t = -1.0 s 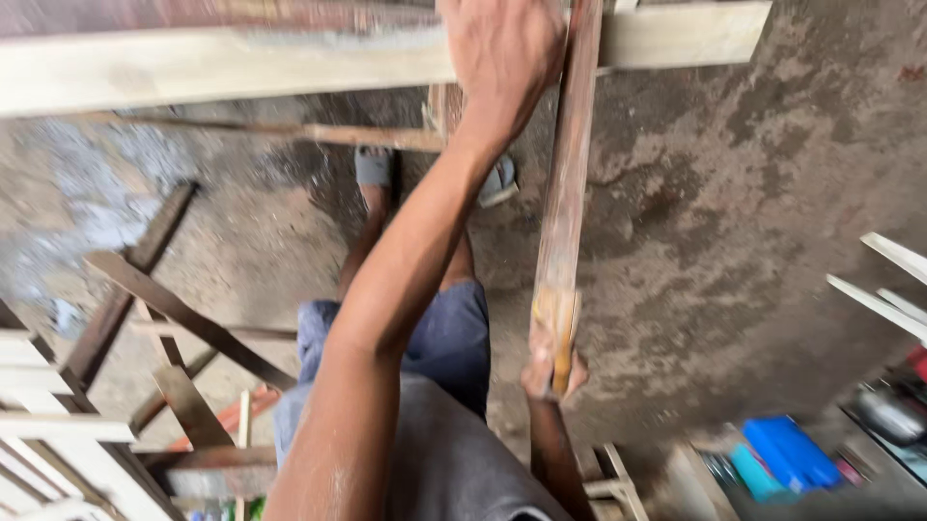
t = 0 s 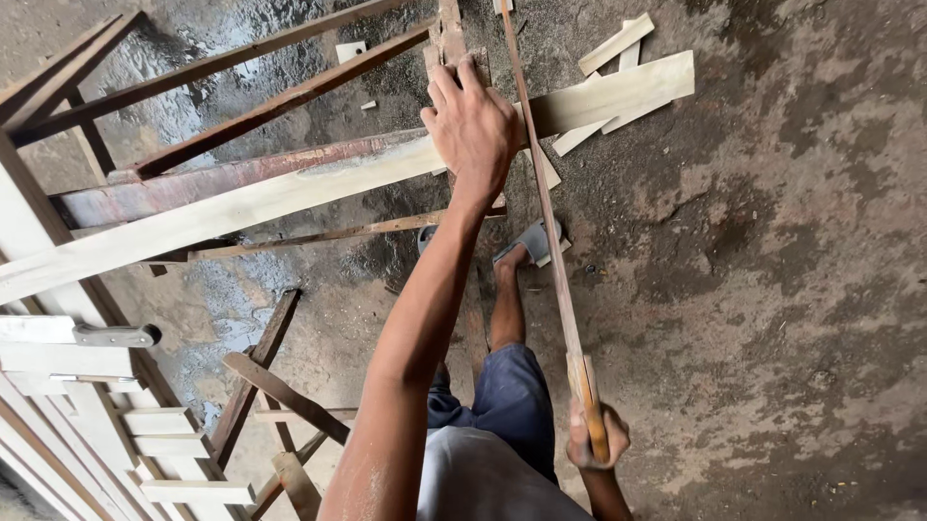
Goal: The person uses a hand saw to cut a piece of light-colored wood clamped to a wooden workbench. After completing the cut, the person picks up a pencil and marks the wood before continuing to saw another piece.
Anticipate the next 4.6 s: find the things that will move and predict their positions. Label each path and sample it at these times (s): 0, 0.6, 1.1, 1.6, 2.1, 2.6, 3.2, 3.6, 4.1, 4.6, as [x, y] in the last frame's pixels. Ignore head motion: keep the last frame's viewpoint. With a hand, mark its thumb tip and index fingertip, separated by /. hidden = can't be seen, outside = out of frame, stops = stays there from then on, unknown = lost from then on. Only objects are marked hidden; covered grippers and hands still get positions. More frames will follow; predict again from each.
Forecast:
hand saw with wooden handle: [556, 253] [550, 248] [544, 256] [548, 223] [545, 195] [534, 139] [534, 151] [557, 233] [569, 263] [561, 255]
long light-colored wooden plank: [348, 174] [351, 175] [357, 171] [366, 166] [366, 167] [357, 175] [370, 173] [377, 173] [371, 174] [317, 187]
right hand: [580, 411]/[584, 399] [570, 391]/[575, 378] [569, 395]/[576, 382] [560, 337]/[578, 324] [556, 300]/[558, 298] [548, 249]/[549, 251] [552, 272]/[554, 273] [578, 353]/[585, 354] [602, 400]/[598, 386] [608, 413]/[609, 389]

